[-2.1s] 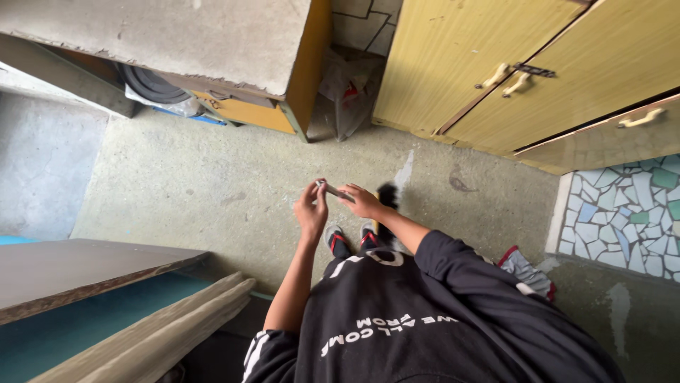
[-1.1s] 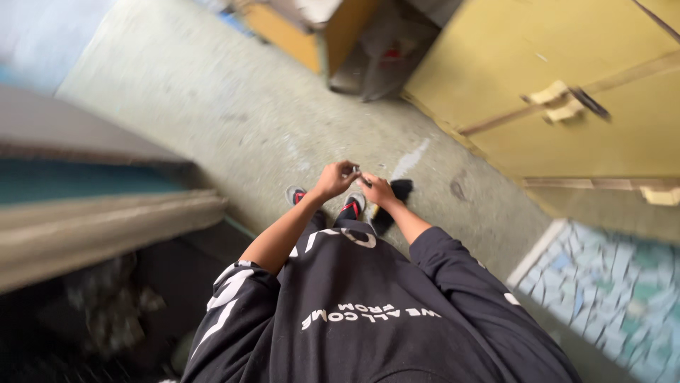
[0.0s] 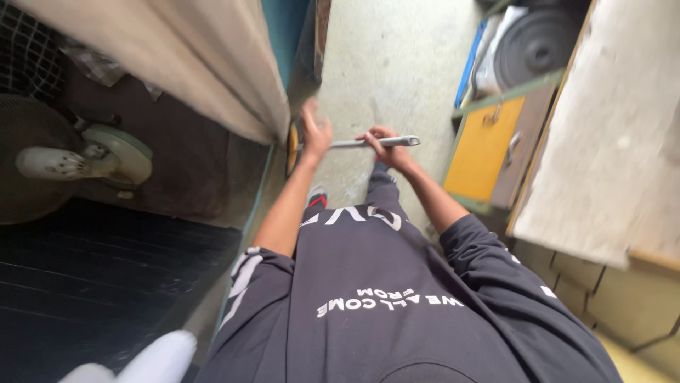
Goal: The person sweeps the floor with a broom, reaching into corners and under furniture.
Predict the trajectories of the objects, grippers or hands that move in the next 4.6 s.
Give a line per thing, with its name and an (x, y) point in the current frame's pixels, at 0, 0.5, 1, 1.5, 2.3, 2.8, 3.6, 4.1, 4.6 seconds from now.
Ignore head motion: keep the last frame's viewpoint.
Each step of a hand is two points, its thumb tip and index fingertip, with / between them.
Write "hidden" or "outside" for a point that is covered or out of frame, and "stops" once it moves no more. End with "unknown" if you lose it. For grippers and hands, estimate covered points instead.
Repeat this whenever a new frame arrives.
broom with black bristles and gray handle: (344, 145) (372, 117) (381, 92) (376, 87) (354, 60) (414, 35) outside outside outside
dark brown wooden door: (317, 37) outside outside outside outside stops
left hand: (326, 117)/(310, 95) (341, 1)/outside (354, 10)/outside (371, 83)/(362, 62) (377, 73)/(358, 55) (436, 60)/(426, 57) (444, 28)/(435, 26) outside outside
right hand: (368, 134)/(366, 137) (389, 95)/(389, 104) (394, 97)/(390, 103) (420, 66)/(408, 83) (426, 62)/(421, 77) (507, 40)/(494, 57) outside/(483, 4) outside outside

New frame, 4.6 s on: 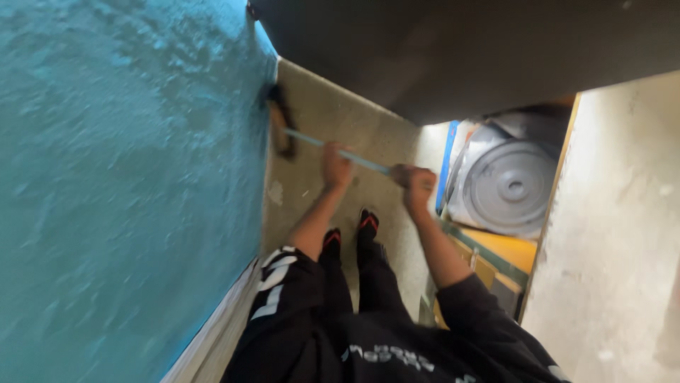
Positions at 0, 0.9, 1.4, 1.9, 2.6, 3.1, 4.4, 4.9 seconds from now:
broom with black bristles and gray handle: (323, 145) (332, 118) (407, 163) (322, 249) (370, 272) (377, 287) (450, 238) (435, 262)
dark brown wooden door: (457, 51) (457, 51) (457, 51) (457, 51) (457, 51) (457, 51) (470, 143) (444, 178)
left hand: (350, 152)/(343, 147) (351, 120)/(328, 105) (423, 181)/(414, 165) (336, 242)/(328, 244) (387, 260)/(382, 249) (385, 266)/(377, 249) (503, 148)/(512, 130) (504, 153)/(516, 143)
right hand: (416, 168)/(416, 185) (403, 137)/(398, 153) (501, 204)/(484, 224) (374, 234)/(380, 240) (455, 313)/(454, 326) (453, 275)/(448, 292) (483, 223)/(477, 236) (468, 260)/(460, 271)

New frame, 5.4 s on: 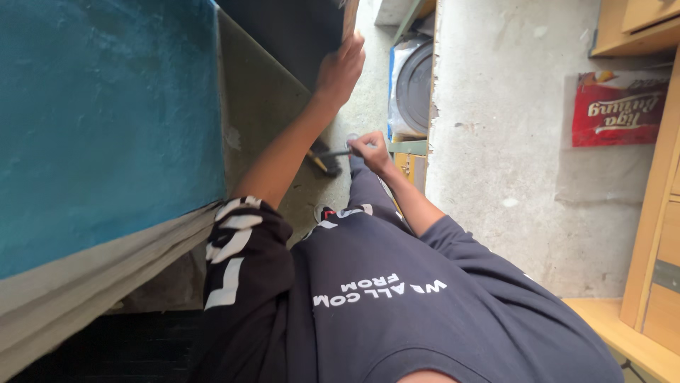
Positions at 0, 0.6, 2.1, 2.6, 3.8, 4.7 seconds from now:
broom with black bristles and gray handle: (336, 153) (297, 215) outside (325, 109) (368, 367) (360, 378)
dark brown wooden door: (292, 37) (228, 130) (181, 223) stops
left hand: (349, 60)/(355, 44) (267, 195)/(264, 184) outside (341, 112)/(345, 110) (420, 355)/(399, 349) outside
right hand: (351, 142)/(356, 155) (304, 185)/(321, 191) (263, 37)/(277, 37) (343, 92)/(343, 92) (368, 330)/(369, 329) (362, 338)/(363, 336)

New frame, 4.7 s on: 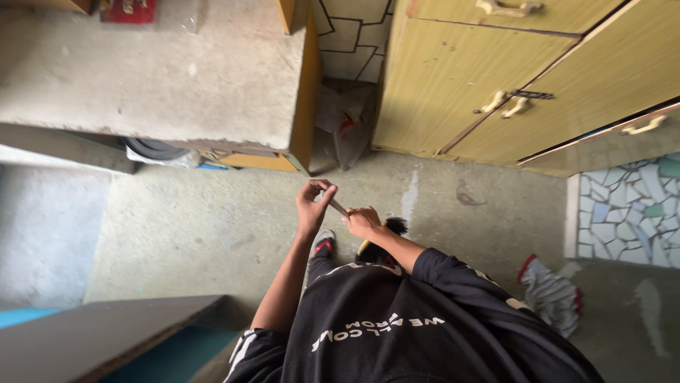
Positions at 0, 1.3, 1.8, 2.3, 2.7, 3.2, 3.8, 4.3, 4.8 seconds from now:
broom with black bristles and gray handle: (359, 224) (342, 241) (322, 252) (413, 252) (432, 266) (376, 260) (304, 260) (393, 269) (422, 289)
left hand: (330, 186)/(326, 191) (322, 247)/(317, 243) (317, 248)/(313, 241) (368, 238)/(369, 231) (425, 268)/(423, 257) (357, 253)/(357, 244) (302, 252)/(297, 245) (359, 246)/(358, 236) (402, 265)/(400, 257)
right hand: (343, 219)/(349, 217) (318, 245)/(317, 237) (306, 249)/(303, 238) (390, 244)/(395, 236) (415, 262)/(421, 255) (352, 251)/(360, 244) (297, 265)/(297, 242) (379, 253)/(382, 248) (413, 280)/(415, 275)

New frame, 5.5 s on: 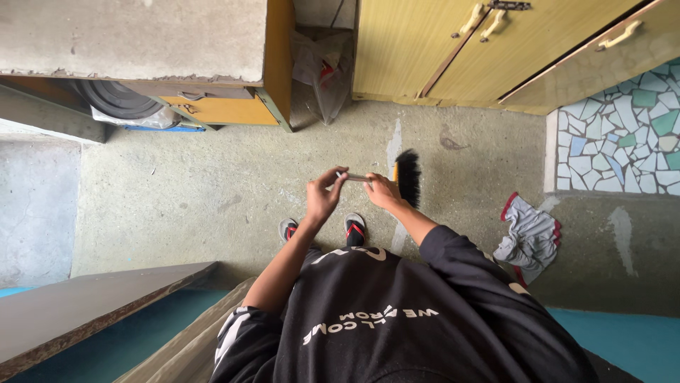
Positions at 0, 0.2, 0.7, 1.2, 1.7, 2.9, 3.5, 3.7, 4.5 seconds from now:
broom with black bristles and gray handle: (376, 181) (370, 182) (373, 186) (391, 193) (315, 188) (340, 180) (350, 196) (340, 204) (222, 196)
left hand: (345, 175)/(344, 168) (359, 185)/(356, 175) (347, 183)/(344, 174) (372, 194)/(370, 188) (291, 190)/(290, 184) (257, 160)/(262, 152) (333, 169)/(338, 162) (328, 185)/(330, 176) (182, 203)/(184, 202)
right hand: (365, 183)/(368, 177) (365, 185)/(365, 181) (362, 188)/(363, 187) (376, 196)/(382, 185) (298, 206)/(299, 184) (325, 180)/(332, 175) (339, 187)/(347, 188) (330, 196)/(339, 198) (218, 205)/(228, 193)

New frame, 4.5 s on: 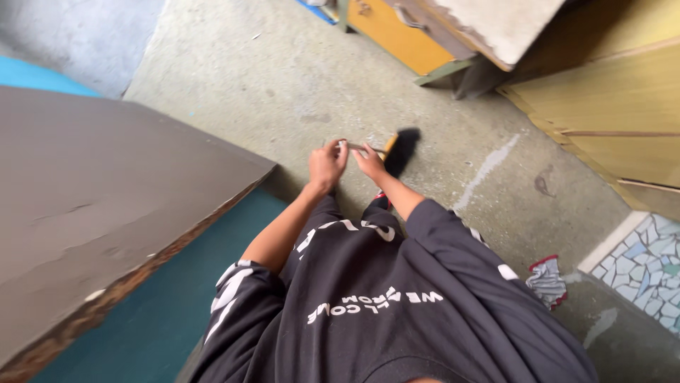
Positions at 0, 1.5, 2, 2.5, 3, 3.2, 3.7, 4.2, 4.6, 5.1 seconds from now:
broom with black bristles and gray handle: (371, 149) (375, 107) (270, 60) outside (259, 61) (326, 88) (432, 142) (492, 153) (543, 138) (557, 182)
left hand: (345, 145)/(343, 141) (353, 110)/(348, 106) (244, 60)/(248, 60) outside (167, 23)/(177, 29) (249, 31)/(257, 35) (454, 83)/(433, 104) (569, 72)/(542, 92) (610, 54)/(584, 81) (593, 111)/(572, 133)
right hand: (352, 149)/(361, 138) (355, 107)/(361, 96) (233, 40)/(242, 31) (68, 15)/(72, 7) (236, 63)/(245, 61) (298, 80)/(306, 81) (411, 120)/(412, 121) (469, 122)/(465, 136) (526, 105)/(521, 111) (519, 151)/(515, 164)

